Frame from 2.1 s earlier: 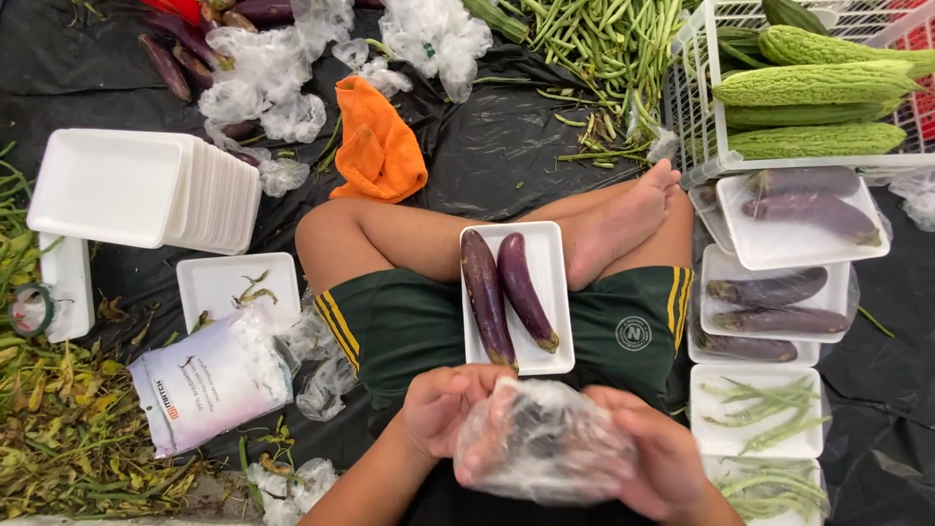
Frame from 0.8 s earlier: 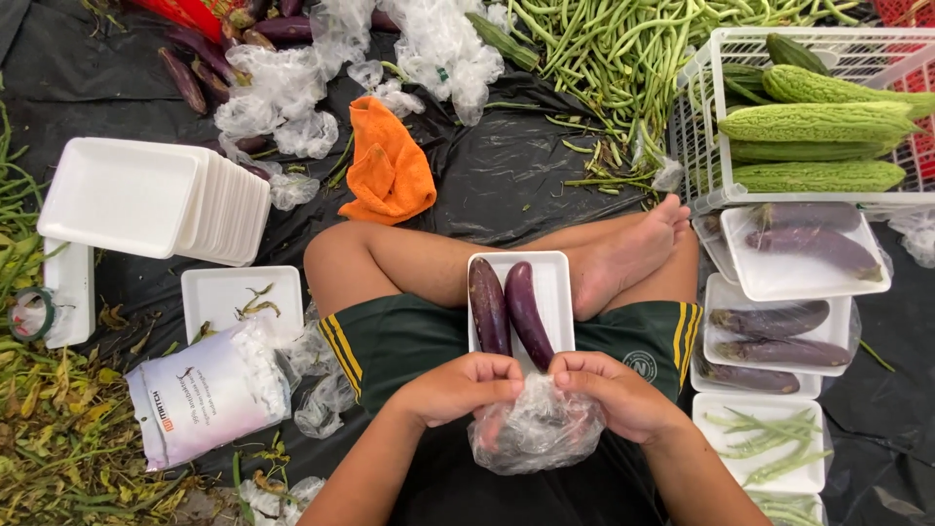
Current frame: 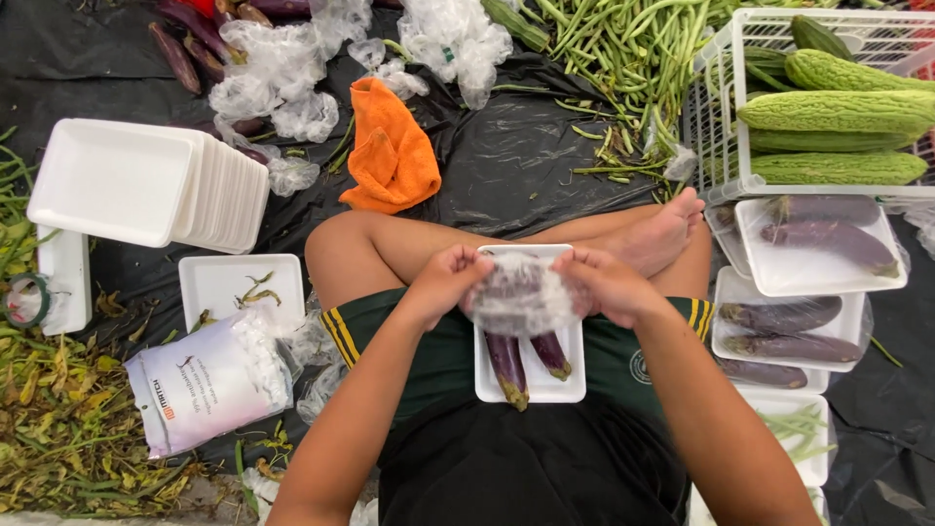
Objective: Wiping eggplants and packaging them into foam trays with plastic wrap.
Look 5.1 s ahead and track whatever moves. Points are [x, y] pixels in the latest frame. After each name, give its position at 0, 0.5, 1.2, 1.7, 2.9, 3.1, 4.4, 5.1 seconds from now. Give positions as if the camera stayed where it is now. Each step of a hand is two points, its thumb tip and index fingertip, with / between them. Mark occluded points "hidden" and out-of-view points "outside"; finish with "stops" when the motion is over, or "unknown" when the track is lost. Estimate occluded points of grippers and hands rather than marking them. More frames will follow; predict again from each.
clear plastic wrap cover: [522, 294] [535, 291] [503, 286] [520, 289] [524, 268] [520, 262] [530, 292] [536, 316]
left hand: [488, 263]/[484, 266] [499, 275]/[497, 287] [423, 218]/[453, 200] [477, 254]/[477, 260] [478, 232]/[475, 238] [480, 230]/[475, 235] [458, 281]/[449, 276] [492, 368]/[484, 356]
right hand: [562, 266]/[558, 271] [591, 243]/[568, 249] [574, 303]/[543, 318] [569, 263]/[567, 268] [583, 236]/[583, 245] [584, 233]/[586, 239] [595, 318]/[592, 307] [577, 390]/[561, 376]

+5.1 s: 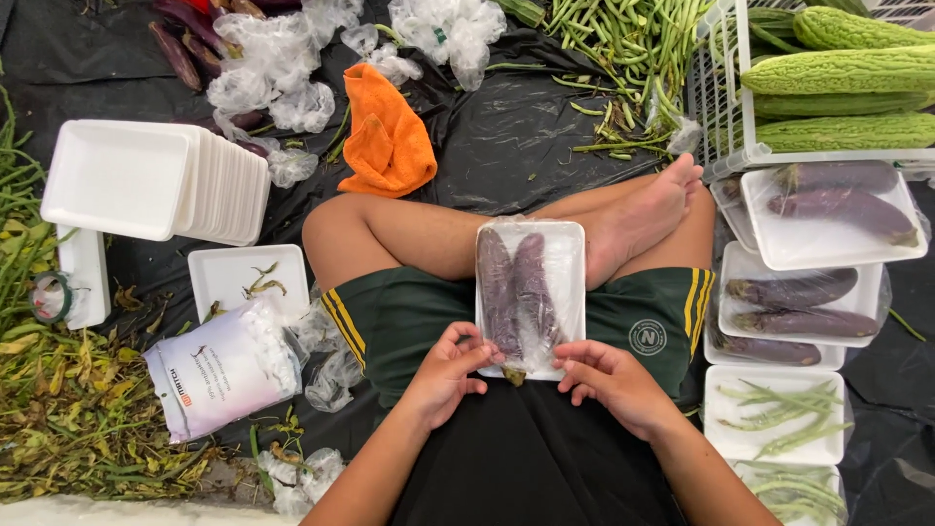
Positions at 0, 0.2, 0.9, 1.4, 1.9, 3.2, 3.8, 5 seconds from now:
white foam tray with two eggplants: [530, 301] [530, 301] [530, 301] [526, 294] [535, 288] [538, 287] [536, 282] [529, 282]
clear plastic wrap cover: [529, 294] [527, 293] [528, 294] [526, 284] [532, 276] [533, 278] [532, 274] [523, 277]
left hand: [484, 347]/[477, 336] [497, 356]/[500, 338] [487, 362]/[488, 350] [473, 370]/[486, 341] [492, 376]/[489, 341] [499, 325]/[479, 324] [497, 304]/[476, 302] [490, 307]/[476, 318]
right hand: [571, 367]/[555, 355] [555, 378]/[549, 356] [553, 378]/[557, 368] [572, 377]/[555, 355] [580, 363]/[578, 342] [586, 353]/[577, 322] [584, 338]/[584, 313] [572, 333]/[578, 317]

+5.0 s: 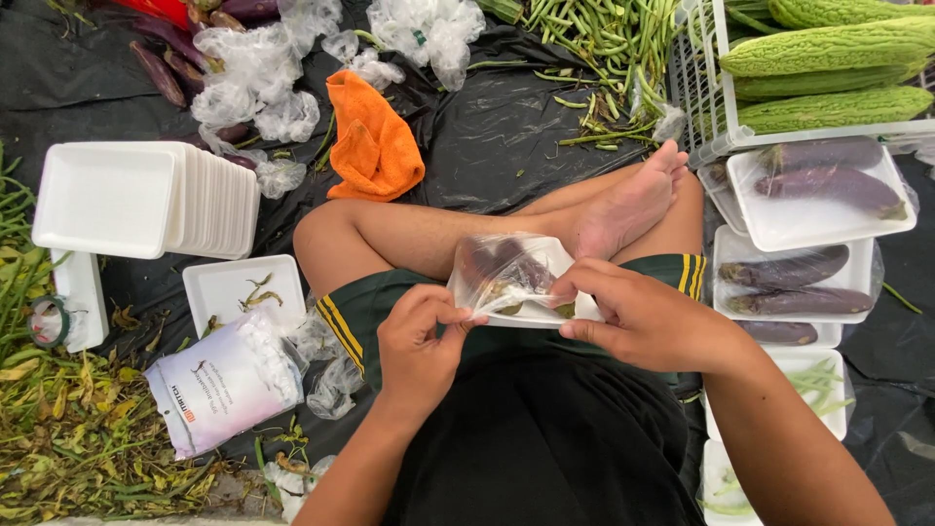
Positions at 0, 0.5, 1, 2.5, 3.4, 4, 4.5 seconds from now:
white foam tray with two eggplants: [522, 279] [515, 284] [512, 282] [510, 275] [516, 265] [517, 259] [521, 293]
left hand: [484, 306]/[470, 317] [512, 323]/[488, 313] [546, 344]/[532, 316] [567, 341]/[550, 330] [564, 304]/[548, 304] [558, 270]/[547, 282] [509, 324]/[493, 315]
right hand: [566, 328]/[571, 312] [562, 334]/[569, 320] [560, 348]/[579, 338] [578, 352]/[580, 342] [584, 296]/[585, 303] [568, 299]/[577, 298] [571, 305]/[555, 281]

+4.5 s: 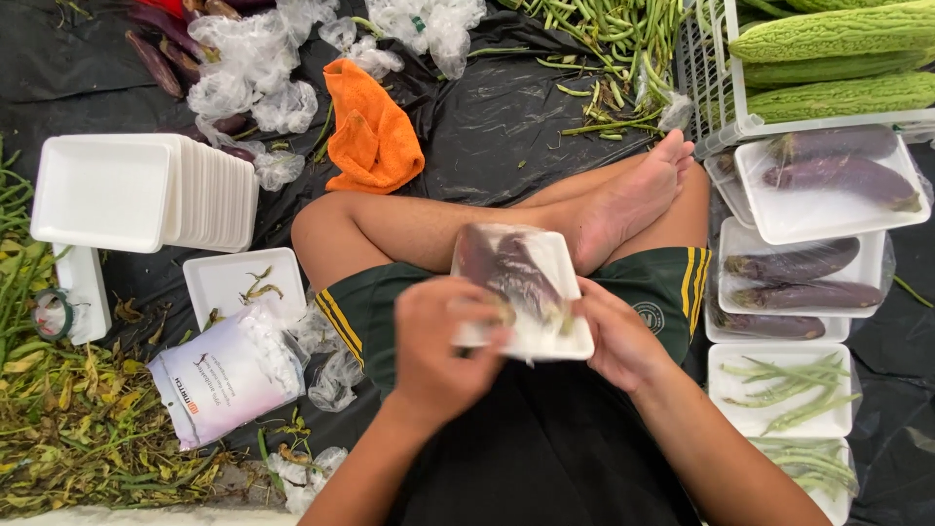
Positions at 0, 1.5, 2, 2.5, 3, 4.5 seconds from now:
white foam tray with two eggplants: [520, 292] [547, 316] [563, 367] [583, 367] [506, 302] [484, 287]
clear plastic wrap cover: [519, 289] [545, 326] [566, 385] [586, 386] [503, 303] [483, 289]
left hand: [506, 325]/[490, 316] [455, 330]/[504, 301] [523, 408]/[528, 372] [541, 418]/[527, 412] [428, 229]/[471, 247] [424, 193]/[449, 215]
right hand: [572, 303]/[556, 279] [595, 308]/[550, 278] [590, 332]/[583, 320] [606, 332]/[602, 320] [609, 273]/[552, 285] [540, 303]/[524, 281]

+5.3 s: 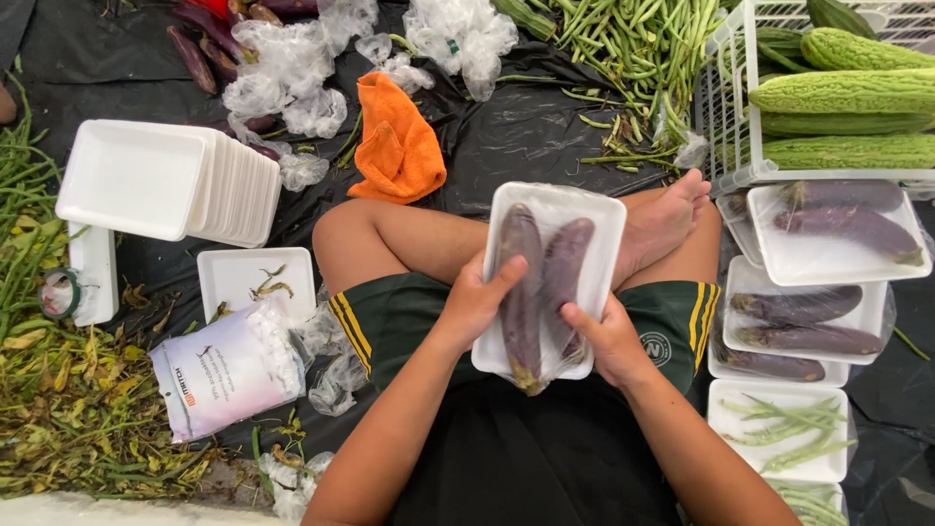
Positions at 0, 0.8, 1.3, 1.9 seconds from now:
white foam tray with two eggplants: [548, 283] [537, 307] [539, 308] [574, 271]
clear plastic wrap cover: [548, 283] [537, 307] [539, 308] [574, 271]
left hand: [526, 261]/[524, 258] [518, 218]/[519, 216] [499, 200]/[507, 212] [534, 394]/[509, 259]
right hand: [560, 315]/[564, 283] [546, 367]/[560, 302] [549, 372]/[562, 305] [611, 300]/[595, 276]

